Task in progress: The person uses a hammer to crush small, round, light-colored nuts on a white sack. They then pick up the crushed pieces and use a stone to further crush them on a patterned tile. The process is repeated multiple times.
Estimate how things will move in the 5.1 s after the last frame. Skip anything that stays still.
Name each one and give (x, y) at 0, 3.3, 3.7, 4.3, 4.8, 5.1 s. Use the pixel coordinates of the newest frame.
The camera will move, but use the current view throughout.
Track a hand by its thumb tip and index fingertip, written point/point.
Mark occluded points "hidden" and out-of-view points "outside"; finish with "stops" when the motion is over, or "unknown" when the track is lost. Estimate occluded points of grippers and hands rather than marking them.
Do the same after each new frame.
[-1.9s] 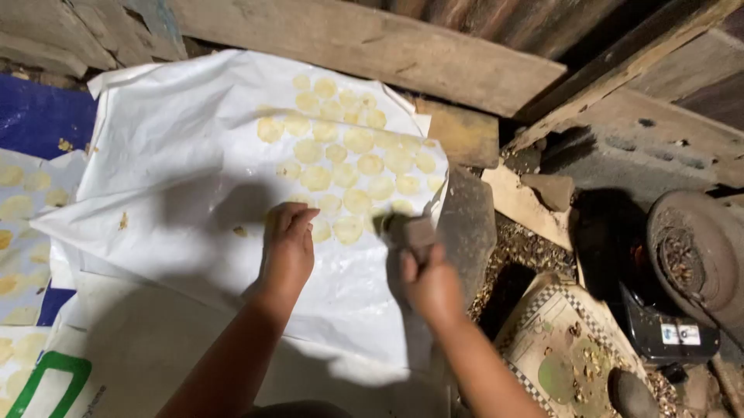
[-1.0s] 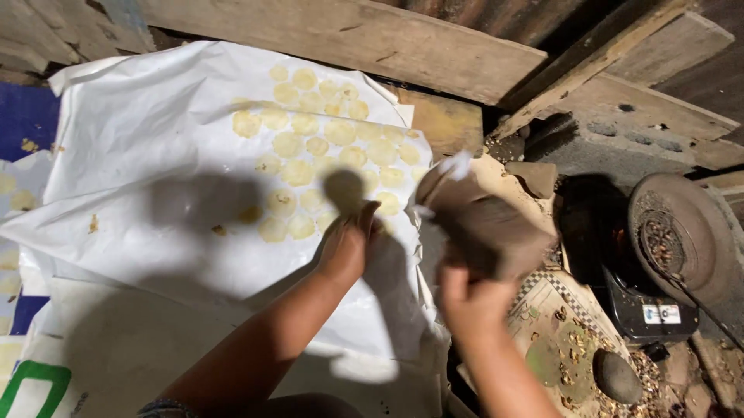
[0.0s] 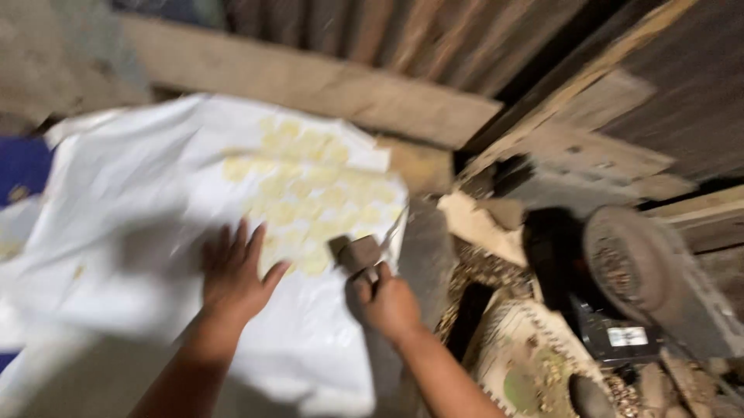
hammer with block head and brown handle: (365, 262) hidden (367, 313) stops
round dark grey stone: (589, 397) (589, 397) (589, 397) (558, 389) (548, 416) (556, 407)
left hand: (287, 265)/(262, 227) (519, 364)/(508, 340) (529, 362)/(527, 360) (510, 401)/(516, 400) (510, 397)/(516, 389) (509, 394)/(509, 390)
right hand: (360, 286)/(378, 277) (638, 267)/(631, 265) (556, 366)/(552, 359) (548, 409)/(559, 385) outside/(548, 401) (553, 416)/(554, 393)

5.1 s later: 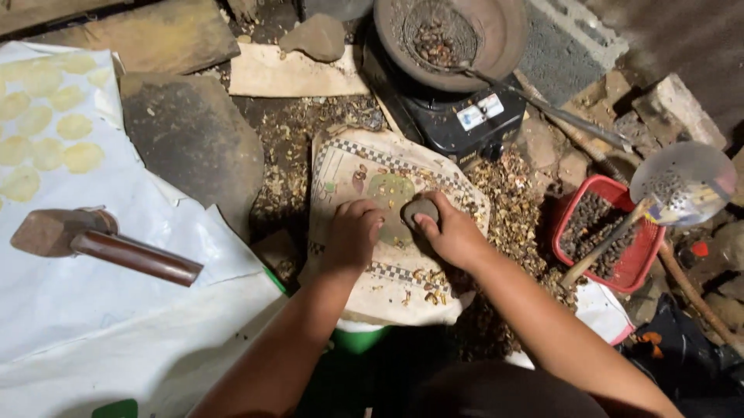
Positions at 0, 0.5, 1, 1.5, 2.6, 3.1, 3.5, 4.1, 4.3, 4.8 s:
round dark grey stone: (421, 212) (413, 222) (401, 215) (403, 219) (418, 249) (422, 211) (418, 208) (386, 217) (407, 206) (396, 206)
left hand: (382, 223)/(383, 219) (382, 223)/(381, 216) (381, 221)/(382, 211) (380, 220)/(383, 211) (382, 216)/(383, 207) (377, 217)/(377, 203) (374, 217)/(374, 209) (370, 220)/(374, 207) (368, 217)/(372, 208) (374, 219)/(373, 203)
right hand: (419, 223)/(421, 199) (414, 233)/(412, 205) (401, 224)/(395, 204) (407, 226)/(403, 204) (415, 258)/(416, 229) (424, 224)/(425, 194) (411, 222)/(416, 196) (391, 229)/(389, 201) (404, 221)/(407, 196) (396, 223)/(399, 195)

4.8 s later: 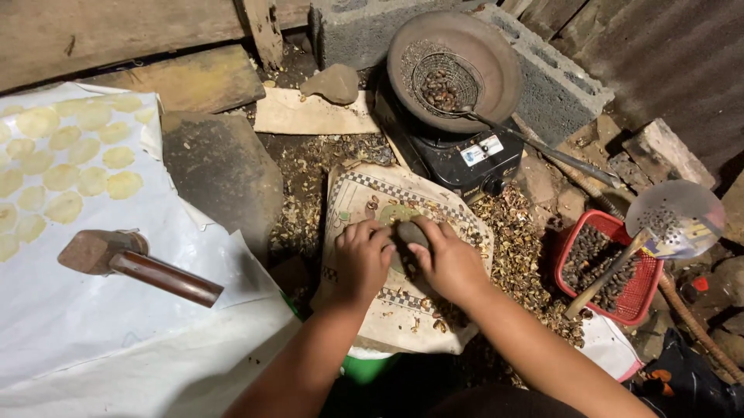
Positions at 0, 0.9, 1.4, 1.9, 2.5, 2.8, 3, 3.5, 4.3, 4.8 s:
round dark grey stone: (413, 233) (394, 238) (399, 231) (390, 234) (400, 249) (388, 237) (405, 224) (404, 228) (387, 221) (378, 224)
left hand: (389, 246)/(389, 231) (376, 249)/(378, 232) (375, 242)/(376, 235) (372, 244)/(376, 232) (383, 246)/(382, 237) (374, 248)/(374, 230) (374, 247)/(377, 236) (383, 239)/(380, 228) (370, 233)/(366, 210) (366, 242)/(364, 214)
right hand: (413, 250)/(415, 224) (399, 248)/(398, 224) (402, 243)/(400, 221) (396, 250)/(393, 224) (405, 259)/(401, 236) (395, 253)/(391, 228) (403, 239)/(403, 215) (406, 246)/(406, 216) (389, 237)/(395, 216) (384, 241)/(381, 217)

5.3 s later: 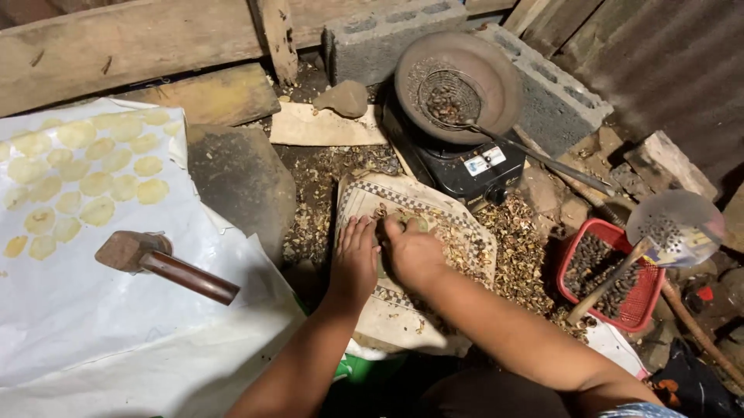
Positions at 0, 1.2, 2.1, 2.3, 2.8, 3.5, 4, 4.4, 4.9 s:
round dark grey stone: (386, 231) (421, 229) (459, 253) (454, 231) (461, 238) (472, 249) stops
left hand: (379, 250)/(376, 226) (399, 250)/(399, 241) (397, 249)/(404, 246) (394, 249)/(401, 243) (408, 263)/(413, 249) (416, 270)/(418, 269) (420, 279)/(422, 278) (423, 278)/(424, 265) (400, 254)/(402, 259)
right hand: (392, 245)/(390, 223) (420, 242)/(423, 220) (451, 269)/(456, 242) (447, 235)/(459, 231) (437, 253)/(438, 247) (447, 284)/(447, 281) (450, 285)/(447, 280) (434, 272)/(431, 272) (452, 268)/(448, 261)

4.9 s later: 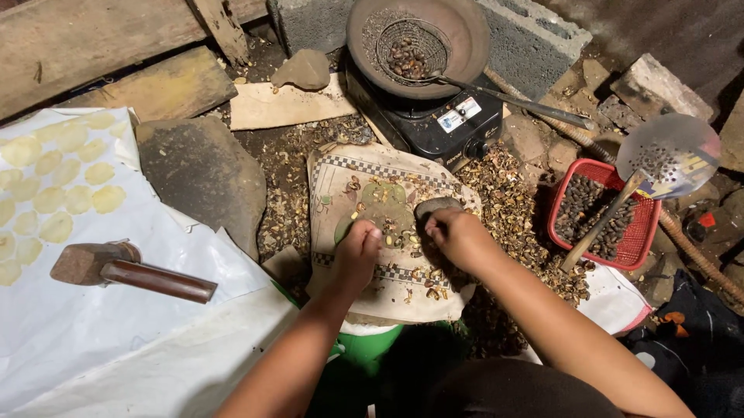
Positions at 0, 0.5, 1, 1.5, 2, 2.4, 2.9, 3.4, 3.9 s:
handful of small nuts: (374, 225) (374, 225) (374, 225) (374, 225) (350, 251) (320, 243) (321, 257) (273, 262) (176, 256)
left hand: (375, 232)/(379, 237) (362, 235)/(368, 247) (367, 236)/(372, 250) (405, 253)/(397, 245) (351, 240)/(360, 235) (326, 225)/(340, 219) (334, 231)/(348, 225) (324, 226)/(353, 193) (314, 216)/(354, 178)
right hand: (430, 239)/(426, 233) (421, 251)/(420, 239) (407, 251)/(407, 242) (395, 235)/(401, 251) (380, 241)/(373, 238) (382, 247)/(381, 240) (393, 249)/(397, 248) (385, 233)/(392, 243) (381, 233)/(378, 235)

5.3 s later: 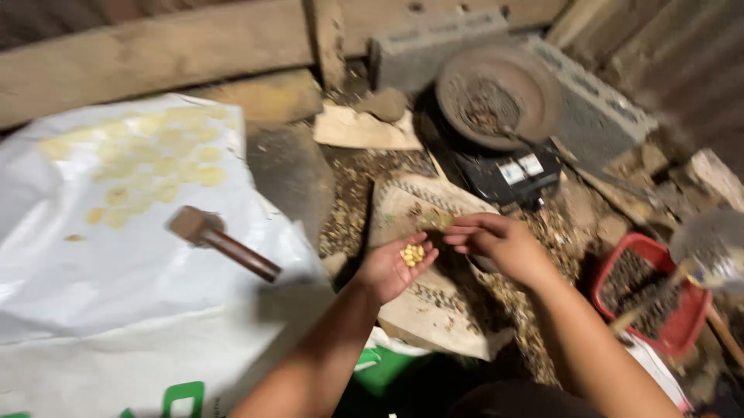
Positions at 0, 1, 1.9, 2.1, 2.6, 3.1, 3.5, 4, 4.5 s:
hammer with block head and brown handle: (217, 239) (240, 222) (177, 158) (188, 140) (197, 161) (195, 194) (129, 136) (147, 160) (190, 204)
left hand: (413, 238)/(423, 236) (176, 208)/(175, 199) (189, 208)/(182, 205) (188, 205)/(185, 207) (164, 232)/(150, 222) (154, 233)/(150, 229) (182, 225)/(182, 218) (158, 225)/(142, 208) (140, 220)/(137, 219)
right hand: (474, 236)/(453, 221) (229, 240)/(252, 229) (170, 178)/(199, 173) (173, 166)/(198, 167) (189, 185)/(221, 173) (184, 206)/(211, 189) (120, 170)/(136, 186) (145, 182)/(172, 184) (187, 222)/(210, 204)

